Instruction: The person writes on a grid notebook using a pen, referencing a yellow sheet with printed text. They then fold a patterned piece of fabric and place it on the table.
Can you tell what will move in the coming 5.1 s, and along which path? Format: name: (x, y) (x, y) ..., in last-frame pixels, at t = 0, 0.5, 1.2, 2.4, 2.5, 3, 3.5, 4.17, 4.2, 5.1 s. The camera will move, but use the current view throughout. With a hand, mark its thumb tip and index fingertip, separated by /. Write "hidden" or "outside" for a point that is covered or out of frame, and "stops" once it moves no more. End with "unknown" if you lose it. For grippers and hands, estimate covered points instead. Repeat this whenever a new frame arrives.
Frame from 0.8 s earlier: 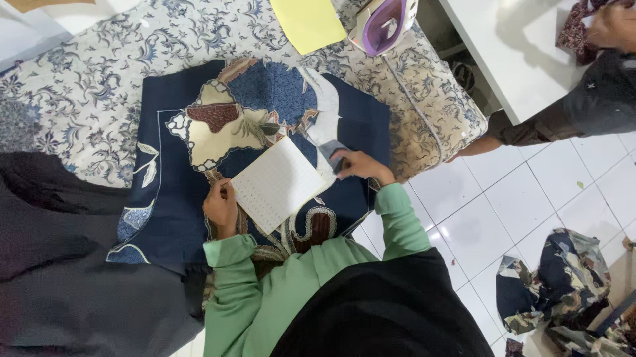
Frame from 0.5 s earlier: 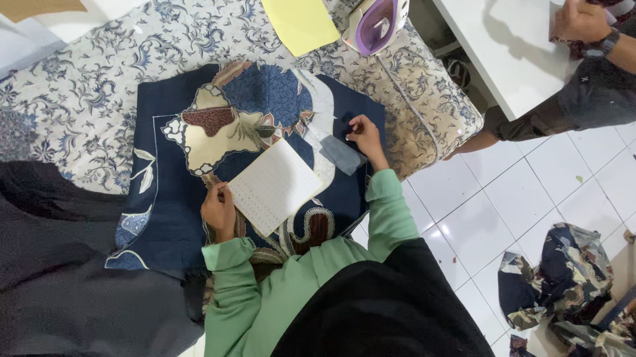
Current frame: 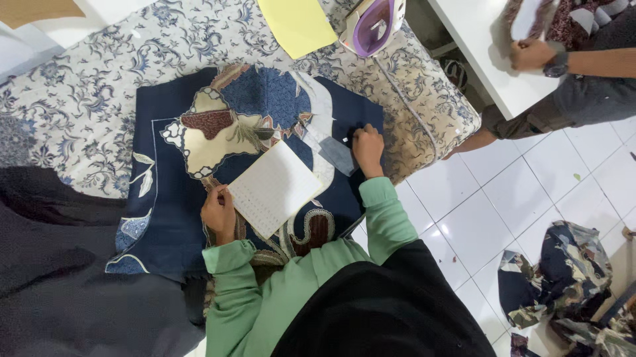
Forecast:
white label sheet with yellow backing: (274, 188) (272, 185) (296, 171) (281, 177) (280, 175) (248, 144) (247, 104) (220, 108) (219, 114) (161, 219)
navy patterned batik fabric: (248, 169) (249, 162) (246, 157) (246, 157) (246, 157) (246, 157) (246, 157) (246, 157) (246, 157) (217, 177)
left hand: (226, 189)/(225, 186) (234, 189)/(223, 175) (269, 197)/(266, 204) (276, 203)/(270, 209) (277, 201)/(270, 208) (235, 172)/(232, 171) (215, 121)/(214, 116) (178, 129)/(183, 115) (178, 132)/(181, 119) (125, 250)/(121, 244)
right hand: (356, 135)/(357, 134) (325, 187)/(323, 176) (274, 207)/(277, 199) (279, 217)/(285, 213) (280, 216)/(286, 214) (343, 150)/(347, 151) (358, 141)/(362, 136) (345, 174)/(344, 171) (345, 166)/(344, 161) (320, 160)/(329, 152)

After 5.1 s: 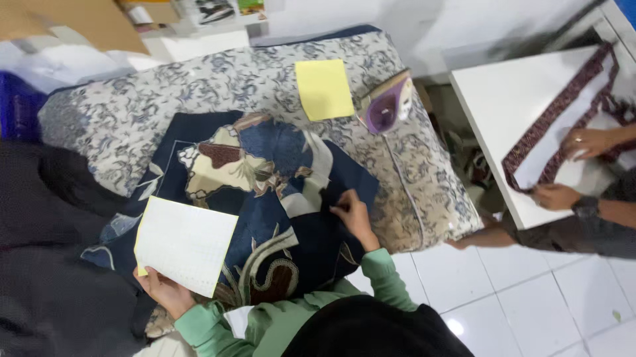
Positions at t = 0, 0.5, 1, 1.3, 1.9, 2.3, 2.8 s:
white label sheet with yellow backing: (185, 244) (258, 264) (308, 292) (311, 285) (293, 276) (298, 273) (253, 262)
navy patterned batik fabric: (246, 206) (261, 295) stops
left hand: (148, 266)/(146, 260) (231, 271)/(232, 268) (297, 294)/(296, 298) (305, 302)/(302, 301) (314, 293)/(309, 293) (320, 278)/(311, 284) (241, 258)/(238, 257)
right hand: (332, 213)/(341, 207) (300, 323)/(298, 316) (302, 323)/(310, 317) (306, 318)/(312, 317) (315, 312)/(322, 309) (322, 302)/(327, 301) outside

